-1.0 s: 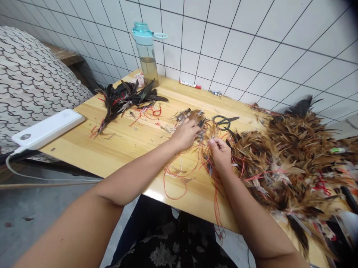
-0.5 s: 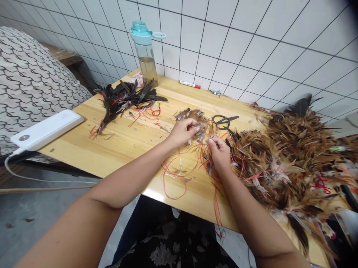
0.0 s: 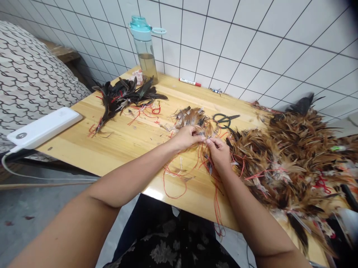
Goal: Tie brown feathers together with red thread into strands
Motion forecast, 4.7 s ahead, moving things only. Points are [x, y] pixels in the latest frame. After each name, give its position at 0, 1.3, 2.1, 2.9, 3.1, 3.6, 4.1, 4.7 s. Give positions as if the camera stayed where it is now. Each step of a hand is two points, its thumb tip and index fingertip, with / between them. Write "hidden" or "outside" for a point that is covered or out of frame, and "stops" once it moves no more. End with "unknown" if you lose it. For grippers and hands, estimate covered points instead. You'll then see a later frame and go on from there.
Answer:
small bunch of brown feathers: [209, 135] [210, 134] [209, 134] [210, 134] [212, 134] [217, 132] [214, 132] [210, 133]
left hand: [208, 139]/[205, 137] [191, 126]/[191, 127] [204, 130]/[200, 129] [205, 128]/[201, 125] [203, 129]/[200, 126] [201, 150]/[198, 148] [197, 137]/[197, 138] [204, 137]/[204, 135]

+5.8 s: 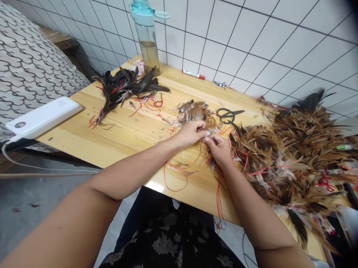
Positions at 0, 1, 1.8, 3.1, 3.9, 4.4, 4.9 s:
small bunch of brown feathers: [210, 130] [218, 127] [212, 131] [215, 128] [220, 127] stops
left hand: [209, 134]/[201, 134] [203, 130]/[203, 132] [208, 135]/[205, 134] [212, 134]/[208, 133] [202, 128]/[205, 128] [209, 131]/[209, 133] [202, 131]/[202, 131]
right hand: [204, 137]/[206, 142] [214, 133]/[211, 137] [207, 137]/[208, 142] [210, 135]/[211, 140] [213, 132]/[213, 136] stops

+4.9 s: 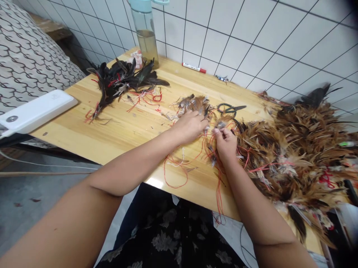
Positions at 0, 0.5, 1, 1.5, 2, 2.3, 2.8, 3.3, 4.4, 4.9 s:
small bunch of brown feathers: [222, 124] [212, 127] [211, 127] [212, 128] [223, 123] [222, 123] [223, 122] [222, 123] [215, 125] [214, 126]
left hand: [203, 127]/[203, 127] [204, 129]/[201, 128] [204, 129]/[203, 126] [206, 128]/[206, 125] [208, 129]/[207, 129] [207, 125]/[208, 126] [202, 118]/[204, 120] [198, 113]/[202, 116] [204, 126]/[209, 128] [204, 126]/[209, 127]
right hand: [215, 129]/[214, 135] [210, 133]/[211, 139] [207, 135]/[209, 140] [207, 134]/[210, 139] [217, 127]/[216, 133] [215, 128]/[214, 134] [216, 128]/[215, 133] [216, 128]/[215, 134] [210, 131]/[212, 137] [209, 132]/[211, 138]

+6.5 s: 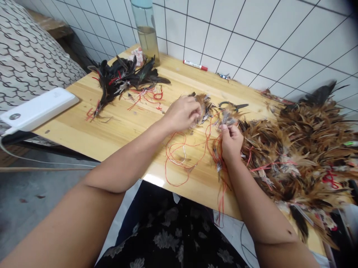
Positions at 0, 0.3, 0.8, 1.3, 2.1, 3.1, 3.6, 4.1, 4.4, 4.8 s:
small bunch of brown feathers: [228, 118] [223, 119] [221, 120] [216, 123] hidden [235, 117] [227, 119] [219, 121] stops
left hand: [198, 117]/[200, 118] [190, 125]/[192, 125] [203, 117]/[200, 117] [209, 125]/[207, 125] [205, 120]/[209, 121] [213, 107]/[209, 110] [217, 120]/[210, 117] [214, 123]/[210, 120] [215, 125]/[214, 118] [216, 129]/[212, 128]
right hand: [223, 124]/[220, 130] [218, 126]/[218, 133] [216, 128]/[214, 133] [211, 130]/[212, 137] unknown

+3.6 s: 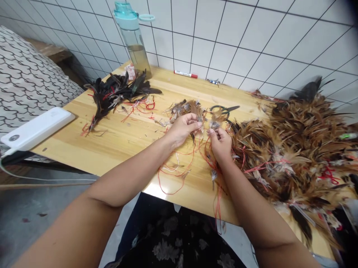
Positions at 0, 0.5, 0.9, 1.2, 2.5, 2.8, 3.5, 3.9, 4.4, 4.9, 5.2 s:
small bunch of brown feathers: [216, 122] [208, 125] [209, 126] [208, 126] [224, 118] [229, 118] [228, 118] [223, 118] [223, 118] [215, 121] [213, 123]
long red thread: [186, 165] [186, 167] [185, 167] [185, 167] [188, 165] [190, 165] [197, 160] stops
left hand: [205, 124]/[199, 122] [203, 128]/[199, 125] [204, 129]/[203, 122] [206, 133]/[202, 133] [205, 129]/[208, 130] [211, 132]/[208, 131] [214, 123]/[213, 125] [208, 116]/[206, 116] [191, 105]/[193, 104] [207, 125]/[208, 123] [205, 125]/[209, 123]
right hand: [210, 130]/[210, 136] [203, 133]/[205, 140] [203, 133]/[205, 140] [203, 134]/[205, 141] [219, 124]/[217, 130] [222, 123]/[219, 130] [222, 124]/[219, 131] [217, 125]/[215, 131] [217, 125]/[215, 131] [210, 128]/[211, 135] [207, 130]/[209, 137]

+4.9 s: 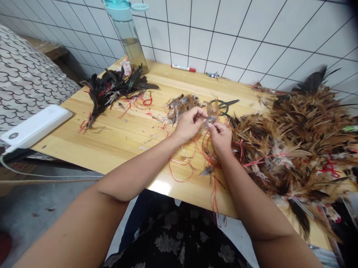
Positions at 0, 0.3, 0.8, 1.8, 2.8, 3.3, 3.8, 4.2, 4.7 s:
small bunch of brown feathers: [213, 115] [211, 117] [214, 114] [211, 116] [209, 116] [203, 120] stops
left hand: [205, 120]/[206, 117] [203, 119]/[206, 117] [190, 122]/[193, 121] [177, 113]/[179, 114] [172, 123]/[171, 124] [195, 125]/[192, 126] [198, 125]/[193, 127] [199, 124]/[194, 125] [196, 122]/[190, 123]
right hand: [208, 123]/[209, 130] [205, 125]/[207, 132] [208, 122]/[206, 127] [206, 126]/[205, 130] [205, 126]/[204, 130] [201, 128]/[203, 136] stops

